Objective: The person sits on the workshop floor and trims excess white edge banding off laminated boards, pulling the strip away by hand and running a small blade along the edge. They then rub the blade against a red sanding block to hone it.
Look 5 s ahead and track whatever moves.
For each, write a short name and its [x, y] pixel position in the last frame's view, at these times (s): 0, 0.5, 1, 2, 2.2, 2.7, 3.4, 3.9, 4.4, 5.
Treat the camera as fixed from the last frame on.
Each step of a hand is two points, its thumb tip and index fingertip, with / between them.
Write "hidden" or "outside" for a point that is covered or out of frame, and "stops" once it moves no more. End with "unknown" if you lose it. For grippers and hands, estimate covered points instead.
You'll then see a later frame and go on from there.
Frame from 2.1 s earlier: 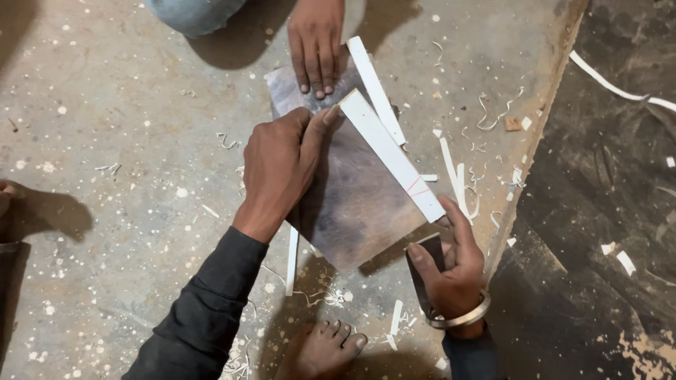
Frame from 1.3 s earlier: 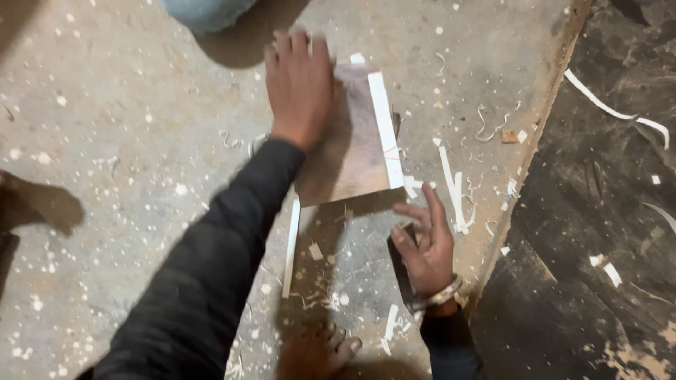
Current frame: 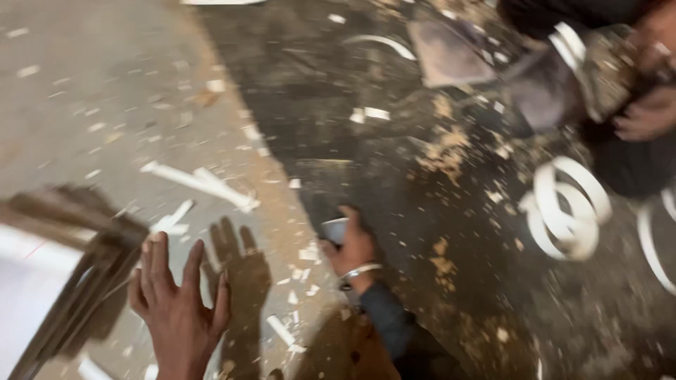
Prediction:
flat slotted metal blade: [336, 234] [346, 237] [377, 208] [328, 234] [322, 248] [325, 313] [345, 321] [364, 328] [362, 344] [369, 308]
small thin stick: hidden hidden [267, 234] [273, 235] [275, 235] [279, 285] hidden hidden hidden hidden
left hand: [222, 278]/[196, 243] [333, 250]/[333, 223] [279, 240]/[283, 220] [311, 264]/[293, 220] [278, 292]/[274, 250] [267, 337]/[264, 309] outside/[324, 332] outside/[341, 356] outside outside/[341, 365]
right hand: [323, 241]/[345, 205] [337, 242]/[357, 212] [381, 213]/[386, 191] [359, 242]/[364, 219] [345, 254]/[347, 231] [340, 308]/[350, 283] [331, 341]/[338, 322] [350, 357]/[345, 323] [349, 369]/[334, 324] [362, 329]/[349, 297]

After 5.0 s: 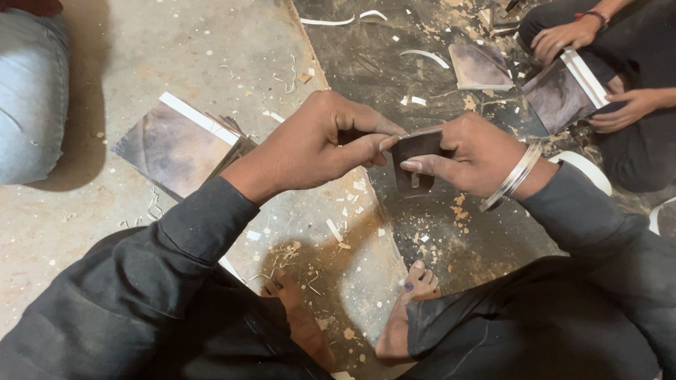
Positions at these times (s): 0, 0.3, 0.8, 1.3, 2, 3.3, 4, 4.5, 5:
flat slotted metal blade: [415, 160] [415, 161] [417, 157] [412, 158] [401, 161] [443, 151] [429, 147] [436, 147] [409, 166]
small thin stick: hidden hidden hidden hidden [388, 121] hidden [390, 123] [372, 149] [358, 169]
left hand: [386, 142]/[405, 138] [389, 139]/[400, 139] [385, 138]/[405, 133] [392, 135]/[398, 140] [383, 141]/[370, 135] [336, 63]/[330, 55] [374, 127]/[375, 126] [349, 157]/[332, 131] [378, 180]/[358, 182]
right hand: [411, 167]/[403, 160] [410, 167]/[404, 160] [413, 161]/[409, 158] [406, 162]/[400, 156] [395, 167]/[398, 159] [437, 156]/[465, 150] [422, 153]/[446, 152] [426, 150]/[453, 155] [402, 162]/[405, 168]

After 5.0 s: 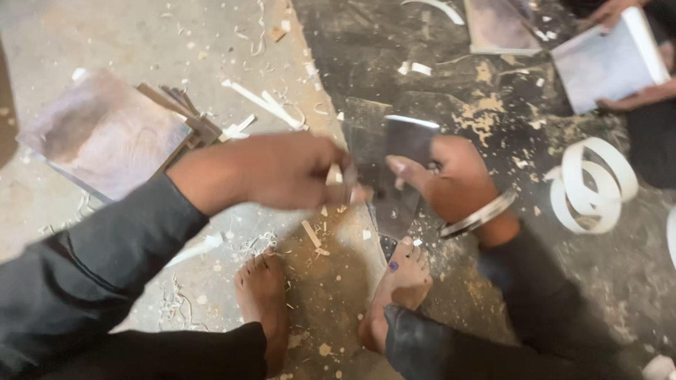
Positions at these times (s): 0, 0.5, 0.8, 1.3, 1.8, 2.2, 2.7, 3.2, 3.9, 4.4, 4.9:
flat slotted metal blade: [405, 169] [374, 229] [374, 233] [376, 220] [343, 225] [340, 231] [349, 227] [408, 213] [440, 223] [387, 209] [348, 216]
small laminated board with white edge banding: [608, 61] [608, 61] [608, 61] [608, 61] [608, 61] [608, 61] [608, 61] [608, 61] [413, 164] [365, 144] [286, 178]
small thin stick: [338, 177] [325, 217] [337, 218] [338, 207] [339, 216] [335, 223] [342, 224] [333, 210] hidden hidden hidden
left hand: [363, 198]/[339, 190] [335, 219]/[337, 233] [342, 224]/[345, 234] [336, 218]/[340, 227] [335, 217]/[342, 210] [331, 226]/[338, 218] [342, 227]/[343, 212] [332, 219]/[334, 208] [379, 174]/[367, 138] [336, 183]/[304, 160] [268, 228]/[240, 216]
right hand: [396, 164]/[399, 170] [376, 208]/[371, 207] [375, 219]/[372, 215] [380, 213]/[376, 208] [347, 226]/[344, 211] [340, 226]/[339, 212] [353, 227]/[362, 203] [405, 209]/[407, 200] [443, 204]/[443, 218] [383, 197]/[387, 202] [345, 201]/[349, 209]

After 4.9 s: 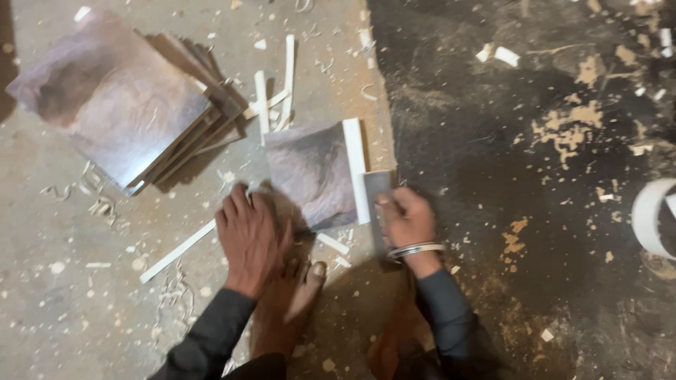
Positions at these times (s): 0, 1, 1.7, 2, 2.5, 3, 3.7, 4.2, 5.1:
flat slotted metal blade: [380, 215] [383, 273] [380, 276] [382, 258] [378, 236] [379, 238] [387, 232] [377, 228] [378, 215]
left hand: [288, 213]/[260, 195] [335, 189]/[321, 145] [336, 196]/[321, 153] [340, 208]/[334, 165] [343, 217]/[344, 174] [344, 215]/[342, 174] [344, 222]/[344, 180] [347, 224]/[343, 182] [344, 218]/[342, 178]
right hand: [380, 198]/[382, 208] [384, 237]/[388, 224] [376, 242]/[380, 230] [375, 238]/[382, 224] [370, 235]/[375, 215] [375, 236]/[377, 223] [380, 231]/[379, 219] [370, 224]/[370, 211] [372, 213]/[370, 199]

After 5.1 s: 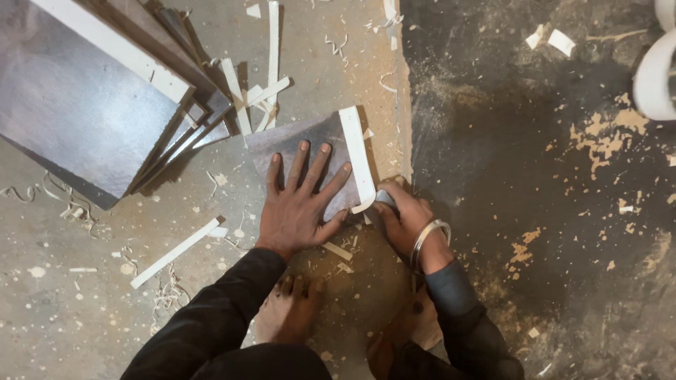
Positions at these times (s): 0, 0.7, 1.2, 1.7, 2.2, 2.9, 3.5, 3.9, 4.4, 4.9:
flat slotted metal blade: [383, 207] [368, 194] [377, 188] [368, 168] [367, 152] [364, 147] [361, 138] [358, 125] [356, 115] [371, 135]
left hand: [346, 209]/[347, 165] [345, 211]/[338, 169] [346, 213]/[340, 172] [343, 214]/[337, 173] [344, 216]/[338, 182] [344, 222]/[338, 182] [345, 219]/[341, 184] [343, 213]/[337, 181] [344, 212]/[336, 172] [351, 205]/[342, 161]
right hand: [377, 203]/[376, 189] [368, 191]/[373, 182] [375, 183]/[374, 169] [364, 159]/[368, 140] [360, 142]/[364, 125] [362, 135]/[364, 117] [356, 129]/[356, 103] [353, 119]/[352, 102] [356, 106]/[359, 89] [347, 138]/[372, 107]

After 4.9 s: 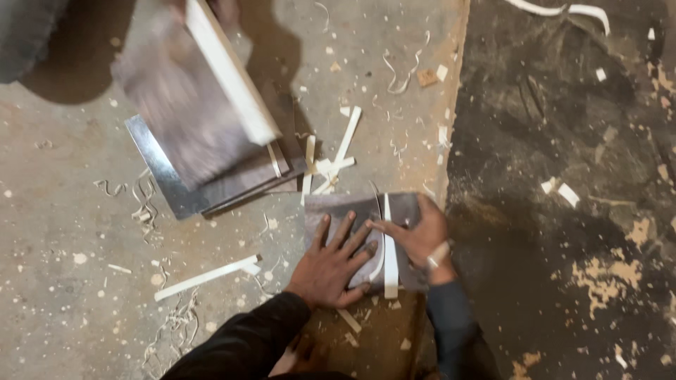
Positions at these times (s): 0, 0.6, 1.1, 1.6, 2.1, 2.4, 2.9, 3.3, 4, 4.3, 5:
flat slotted metal blade: [404, 227] hidden hidden hidden hidden [400, 270] [402, 300] [392, 305] [412, 285] [402, 272] [416, 283]
small laminated board with white edge banding: [351, 245] [356, 218] [361, 198] [360, 201] [360, 226] [354, 243] [352, 244] [352, 245] [354, 240] [354, 240] [354, 250]
white edge banding offcut strip: [381, 234] [381, 234] [381, 234] [381, 234] [381, 234] [381, 234] [381, 234] [381, 234] [274, 254] [304, 244] hidden
right hand: [383, 224]/[409, 205] [391, 171]/[403, 161] [402, 180]/[411, 166] [406, 189]/[413, 171] [413, 234]/[413, 208] [397, 290]/[401, 259] [416, 314]/[405, 292] [406, 329]/[391, 307] [396, 272]/[413, 249] [384, 260]/[405, 241] [399, 247]/[398, 235]

